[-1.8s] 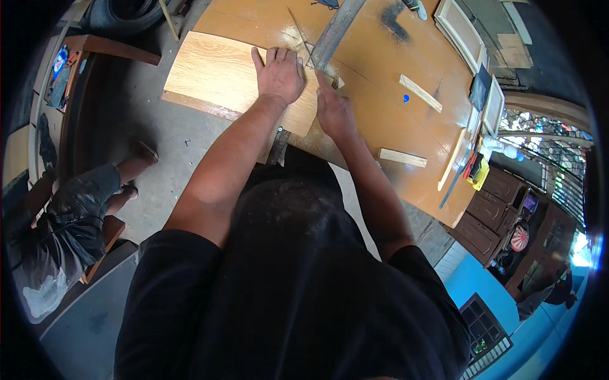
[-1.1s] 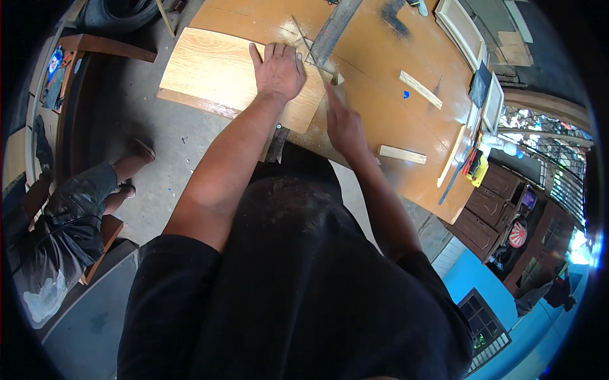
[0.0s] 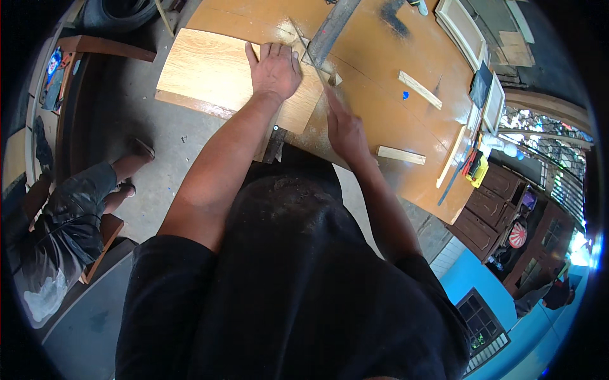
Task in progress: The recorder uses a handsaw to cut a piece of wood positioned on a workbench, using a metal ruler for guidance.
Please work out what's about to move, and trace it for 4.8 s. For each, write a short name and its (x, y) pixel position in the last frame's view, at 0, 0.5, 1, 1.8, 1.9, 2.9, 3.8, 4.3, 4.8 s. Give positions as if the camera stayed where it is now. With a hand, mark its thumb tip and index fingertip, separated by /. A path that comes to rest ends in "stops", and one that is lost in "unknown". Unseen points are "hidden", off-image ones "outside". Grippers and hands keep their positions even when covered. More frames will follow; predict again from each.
thin-bladed handsaw: (315, 66) (307, 49) (307, 42) (320, 80) (326, 91) (321, 79) (310, 49) (310, 49) (316, 99)
right hand: (332, 114)/(331, 90) (320, 90)/(319, 69) (319, 89)/(319, 67) (331, 122)/(330, 97) (339, 136)/(340, 112) (333, 124)/(333, 100) (320, 97)/(321, 75) (322, 94)/(321, 73) (325, 129)/(324, 108)

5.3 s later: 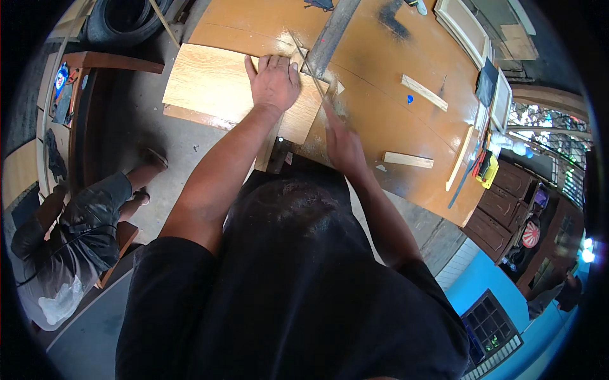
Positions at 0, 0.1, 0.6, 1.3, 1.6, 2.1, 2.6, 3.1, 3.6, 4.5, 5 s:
thin-bladed handsaw: (318, 85) (306, 60) (315, 76) (308, 63) (324, 95) (325, 101) (325, 77) (306, 61) (318, 95) (302, 60) (305, 66)
narrow wooden strip: (280, 112) (280, 112) (280, 112) (282, 111) (281, 111) (282, 110) (304, 81) (283, 110) (280, 113) stops
right hand: (327, 124)/(326, 101) (317, 100)/(316, 77) (326, 116)/(325, 95) (322, 103)/(320, 80) (334, 135)/(333, 112) (341, 149)/(340, 125) (329, 116)/(329, 92) (318, 93)/(315, 71) (330, 139)/(330, 116) (316, 98)/(313, 77) (320, 109)/(318, 86)

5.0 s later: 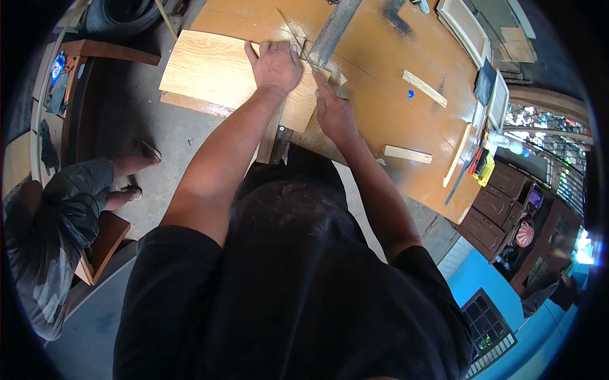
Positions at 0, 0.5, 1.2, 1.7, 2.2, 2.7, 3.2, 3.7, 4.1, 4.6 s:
thin-bladed handsaw: (307, 56) (306, 48) (311, 64) (309, 55) (308, 49) (306, 45) (307, 47) (329, 76) (322, 94) (322, 95)
right hand: (322, 100)/(320, 77) (318, 90)/(317, 68) (324, 106)/(323, 84) (321, 97)/(321, 76) (321, 91)/(318, 71) (320, 87)/(317, 66) (319, 88)/(319, 66) (348, 116)/(350, 98) (334, 138)/(335, 114) (333, 135)/(333, 114)

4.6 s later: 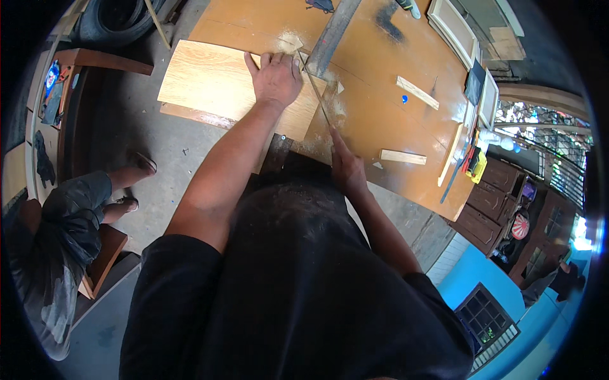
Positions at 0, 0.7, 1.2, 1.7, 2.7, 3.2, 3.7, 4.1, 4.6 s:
thin-bladed handsaw: (321, 103) (338, 117) (379, 94) (410, 110) (387, 99) (375, 106) (377, 115) (384, 123) (359, 115)
narrow wooden strip: (279, 112) (273, 102) (310, 83) (370, 87) (337, 51) (309, 68) (273, 91) (269, 87) (270, 99)
left hand: (293, 62)/(287, 61) (283, 47)/(277, 49) (323, 20)/(324, 30) (406, 49)/(396, 35) outside outside (296, 40)/(293, 35) (285, 57)/(276, 50) (284, 58)/(273, 53)
right hand: (332, 142)/(331, 121) (342, 162)/(345, 139) (380, 151)/(387, 127) (403, 162)/(409, 140) (378, 152)/(385, 131) (368, 159)/(377, 136) (372, 171)/(382, 147) (381, 175)/(390, 150) (374, 165)/(372, 139)

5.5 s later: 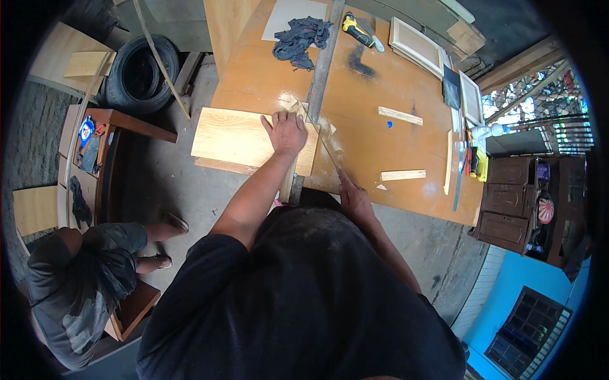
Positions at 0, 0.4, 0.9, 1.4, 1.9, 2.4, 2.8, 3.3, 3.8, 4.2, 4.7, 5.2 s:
thin-bladed handsaw: (328, 152) (329, 145) (326, 142) (324, 139) (324, 140) (325, 138) (313, 121) (312, 121) (312, 132) (306, 131) (311, 125) (300, 128)
narrow wooden strip: (292, 155) (293, 157) (292, 158) (291, 158) (294, 158) (294, 157) (294, 157) (293, 156) (284, 156) (279, 155) (284, 149) (278, 154)
wide light wooden board: (254, 141) (254, 141) (254, 141) (254, 141) (254, 141) (254, 141) (254, 141) (254, 141) (249, 142) (247, 141) (267, 139) (266, 143)
left hand: (300, 118)/(294, 117) (301, 120)/(295, 120) (299, 121)/(293, 120) (298, 121)/(292, 121) (299, 120)/(293, 121) (300, 121)/(294, 122) (300, 121)/(294, 122) (299, 120)/(293, 121) (288, 120)/(283, 119) (281, 118)/(277, 117) (290, 113)/(284, 112) (278, 120)/(272, 114)
right hand: (343, 188)/(340, 167) (344, 181)/(341, 163) (343, 178)/(339, 159) (339, 170)/(335, 152) (340, 173)/(336, 155) (341, 171)/(337, 154) (332, 158)/(328, 140) (331, 158)/(328, 141) (331, 165)/(326, 149) (324, 163)/(318, 147) (328, 157)/(324, 139) (318, 159)/(313, 141)

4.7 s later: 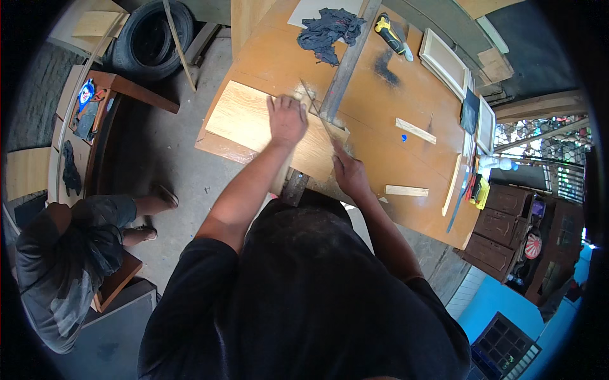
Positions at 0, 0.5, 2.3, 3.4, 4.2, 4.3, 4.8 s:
thin-bladed handsaw: (323, 123) (311, 124) (331, 144) (335, 145) (316, 127) (329, 143) (334, 145)
narrow wooden strip: (289, 142) (282, 147) (295, 156) (296, 156) (287, 152) (290, 153) (293, 152)
left hand: (302, 106)/(295, 103) (289, 112)/(283, 104) (302, 123)/(294, 108) (302, 121)/(295, 109) (295, 119)/(289, 108) stops
right hand: (334, 159)/(334, 140) (325, 160)/(322, 140) (348, 180)/(345, 162) (348, 176)/(345, 158) (335, 161)/(328, 141) (341, 172)/(336, 153) (350, 174)/(345, 155)

